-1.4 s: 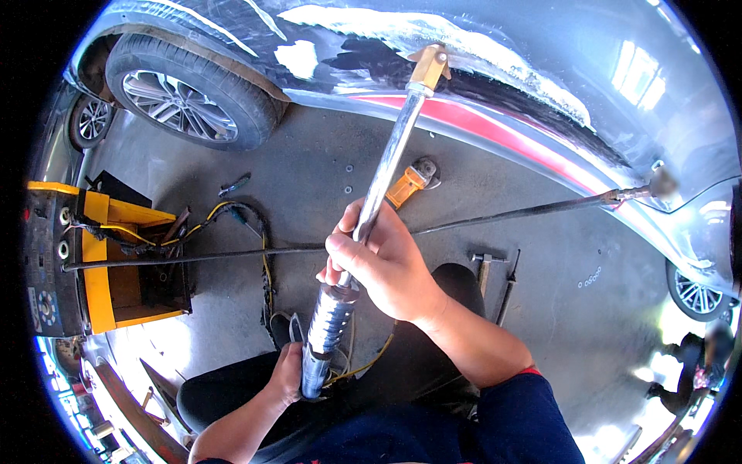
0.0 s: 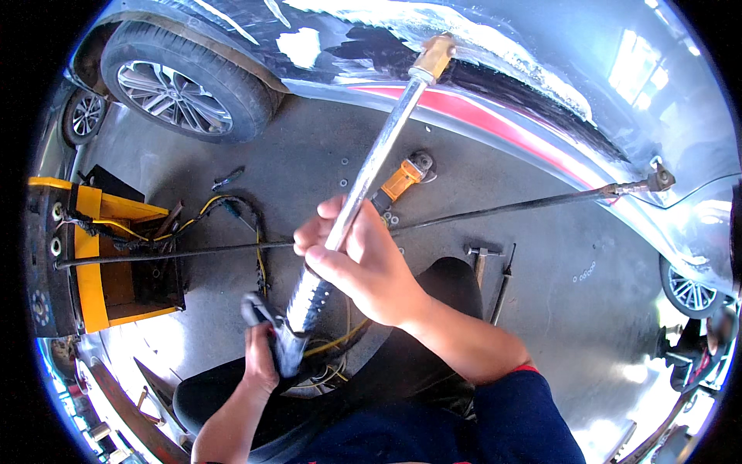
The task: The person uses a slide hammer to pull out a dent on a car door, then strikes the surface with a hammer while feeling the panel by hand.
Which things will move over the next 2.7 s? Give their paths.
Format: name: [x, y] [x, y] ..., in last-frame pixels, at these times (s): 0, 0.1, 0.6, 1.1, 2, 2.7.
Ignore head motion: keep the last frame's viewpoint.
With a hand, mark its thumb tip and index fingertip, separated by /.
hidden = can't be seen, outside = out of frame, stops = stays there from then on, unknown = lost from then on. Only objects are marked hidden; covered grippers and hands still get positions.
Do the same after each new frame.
chrome slide hammer with brass tip: [348, 217] [366, 222] [377, 220] [372, 215] [360, 209] [374, 216]
left hand: [275, 326]/[291, 326] [301, 337]/[315, 343] [310, 336]/[333, 341] [312, 335]/[336, 343] [279, 316]/[294, 312] [316, 334]/[336, 338]
right hand: [319, 254]/[330, 213] [326, 267]/[339, 233] [341, 246]/[355, 227] [339, 242]/[347, 229] [320, 246]/[331, 215] [333, 254]/[344, 237]

